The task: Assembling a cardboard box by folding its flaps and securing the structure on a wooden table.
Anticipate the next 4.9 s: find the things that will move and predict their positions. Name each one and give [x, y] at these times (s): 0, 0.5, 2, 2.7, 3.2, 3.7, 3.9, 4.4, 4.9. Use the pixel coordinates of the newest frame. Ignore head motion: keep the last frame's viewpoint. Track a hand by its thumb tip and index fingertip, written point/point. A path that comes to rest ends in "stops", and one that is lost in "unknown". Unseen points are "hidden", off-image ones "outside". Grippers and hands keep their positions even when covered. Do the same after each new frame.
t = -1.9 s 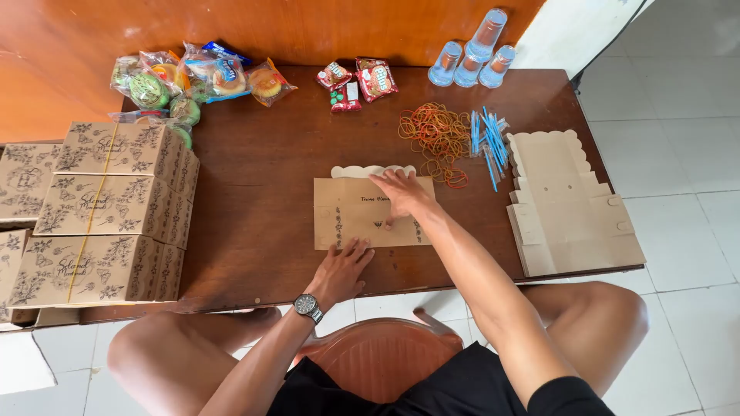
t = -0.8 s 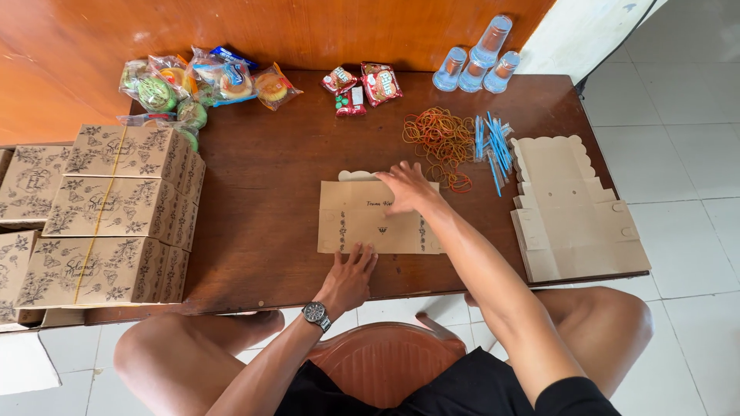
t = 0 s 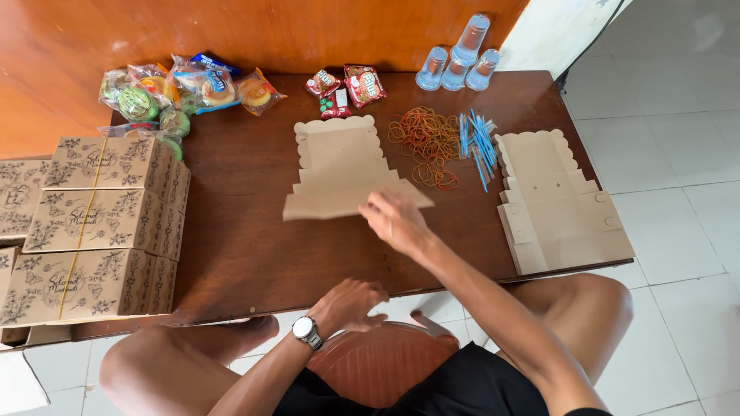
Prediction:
brown cardboard box blank: [345, 179] [350, 195] [333, 222] [375, 219] stops
left hand: [380, 320]/[380, 307] [364, 270]/[365, 251] [347, 273]/[326, 259] [299, 279]/[309, 246] [306, 284]/[309, 255] [311, 249]/[304, 233] [310, 246]/[303, 224] [323, 257]/[325, 258] [324, 265]/[325, 263]
right hand: [367, 212]/[363, 215] [400, 245]/[403, 231] [385, 249]/[387, 240] [397, 279]/[393, 242] [400, 278]/[400, 245] stops

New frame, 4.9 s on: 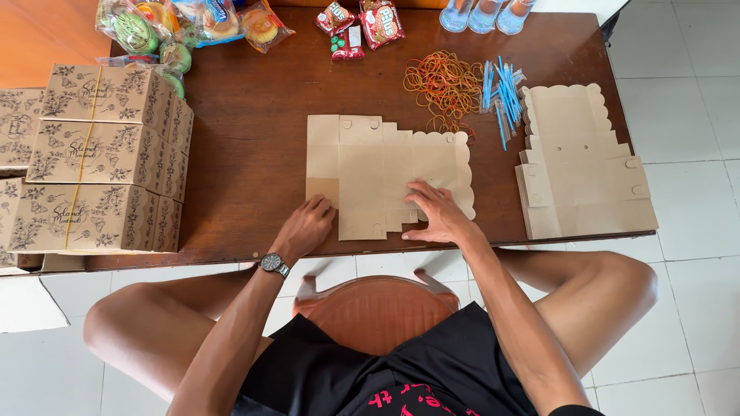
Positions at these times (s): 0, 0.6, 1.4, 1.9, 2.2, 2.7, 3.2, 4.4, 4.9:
left hand: [328, 218]/[330, 216] [329, 219]/[333, 214] [299, 219]/[297, 217] [325, 226]/[334, 206] [325, 227]/[333, 206] [325, 229]/[331, 220] [324, 232]/[337, 222] [336, 229]/[348, 210] [336, 230]/[352, 209]
right hand: [403, 239]/[406, 203] [404, 238]/[406, 202] [406, 237]/[407, 202] [405, 237]/[408, 202] [405, 237]/[408, 202] [404, 238]/[407, 203] [405, 238]/[407, 203] [376, 232]/[377, 210] [376, 232]/[373, 210]

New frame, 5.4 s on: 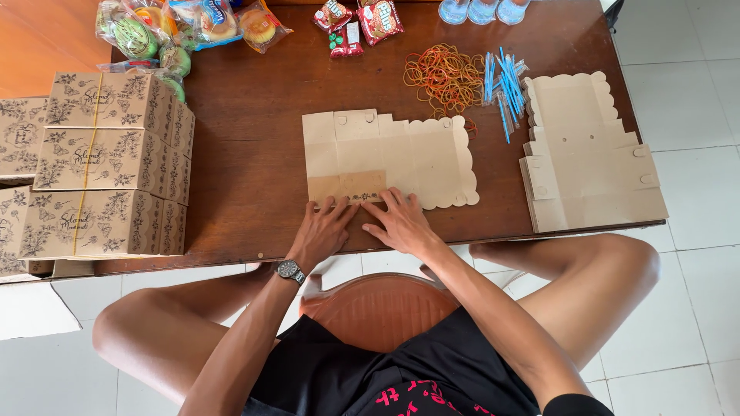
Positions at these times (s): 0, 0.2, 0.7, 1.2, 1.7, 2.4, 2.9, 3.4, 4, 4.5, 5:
left hand: [341, 229]/[355, 207] [340, 228]/[353, 209] [340, 224]/[350, 207] [344, 225]/[356, 209] [342, 225]/[342, 211] [331, 212]/[335, 191] [339, 211]/[336, 194] [367, 231]/[375, 206] [371, 241]/[375, 212] [375, 229]/[376, 202] [379, 231]/[381, 205]
right hand: [365, 225]/[367, 209] [369, 224]/[370, 209] [385, 215]/[387, 205] [388, 213]/[390, 204] [389, 214]/[390, 204] [390, 217]/[390, 204] [391, 219]/[390, 204] [407, 201]/[398, 194] [421, 204]/[416, 197] [405, 219]/[402, 202] [399, 220]/[398, 203]

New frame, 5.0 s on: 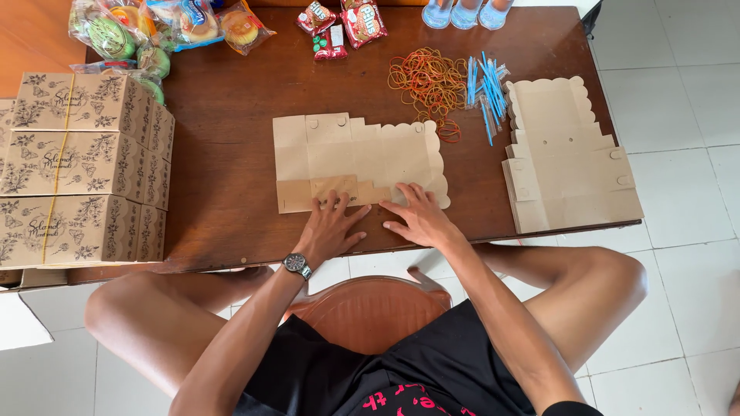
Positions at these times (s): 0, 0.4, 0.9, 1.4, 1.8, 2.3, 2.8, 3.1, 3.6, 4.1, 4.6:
left hand: [364, 234]/[365, 208] [366, 230]/[366, 207] [365, 232]/[365, 207] [367, 235]/[367, 206] [367, 235]/[363, 204] [360, 221]/[350, 194] [360, 220]/[358, 198] stops
right hand: [383, 223]/[383, 206] [379, 229]/[379, 207] [377, 227]/[376, 206] [377, 231]/[376, 205] [376, 233]/[376, 205] [375, 234]/[375, 205] [375, 234]/[373, 203] [373, 233]/[372, 205] [388, 224]/[390, 205] [367, 229]/[363, 206] [367, 225]/[368, 206]

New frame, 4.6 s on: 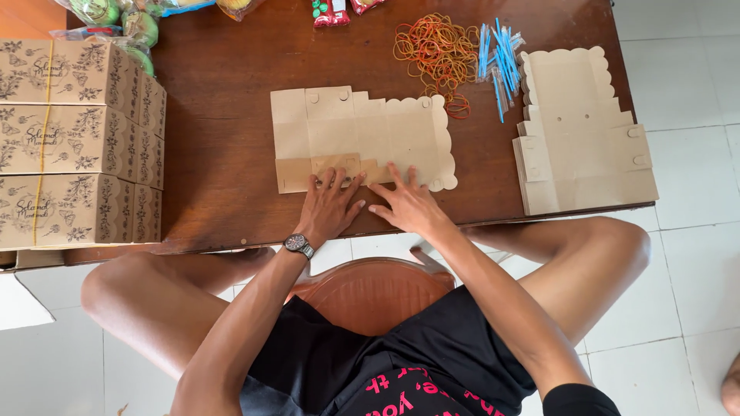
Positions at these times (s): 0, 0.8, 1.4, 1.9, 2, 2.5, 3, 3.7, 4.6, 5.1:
brown cardboard box blank: [361, 141] [345, 144] [334, 144] [334, 143] [334, 142] [333, 144] stops
left hand: [363, 202]/[361, 177] [355, 196]/[347, 182] [354, 212]/[362, 200] [354, 212]/[374, 191] [355, 210]/[374, 189] [360, 209]/[372, 185] [360, 208]/[369, 183] [359, 209]/[371, 186] [362, 209]/[374, 185] [365, 208]/[377, 185]
right hand: [371, 206]/[372, 187] [416, 191]/[414, 181] [423, 202]/[424, 197] [421, 199]/[417, 191] [420, 196]/[414, 187] [411, 193]/[409, 180] [399, 200]/[397, 181] [380, 207]/[383, 186] [401, 193]/[409, 180] [399, 199]/[408, 179]

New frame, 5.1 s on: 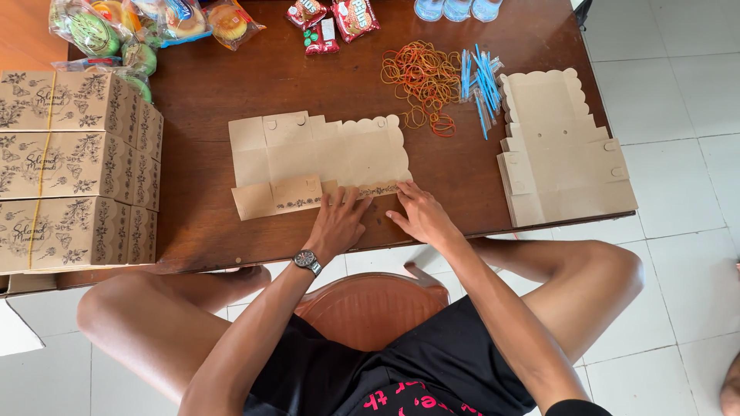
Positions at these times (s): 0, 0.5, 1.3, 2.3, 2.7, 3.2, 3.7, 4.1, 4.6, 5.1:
brown cardboard box blank: [320, 164] [319, 163] [317, 160] [316, 162] [316, 162] [315, 161] [317, 159] [321, 160] [335, 165] [335, 176]
left hand: [357, 223]/[368, 200] [352, 218]/[356, 202] [349, 219]/[353, 205] [350, 220]/[352, 205] [351, 220]/[352, 206] [350, 221]/[353, 205] [362, 217]/[360, 205] [358, 216]/[355, 204] [356, 216]/[348, 200] [346, 218]/[337, 198]
right hand: [390, 213]/[398, 193] [394, 211]/[398, 190] [408, 208]/[404, 194] [402, 196]/[404, 190] [401, 194]/[403, 188] [407, 194]/[402, 185] [412, 182]/[402, 171] [396, 197]/[388, 186] [375, 218]/[369, 208] [376, 202]/[375, 191]

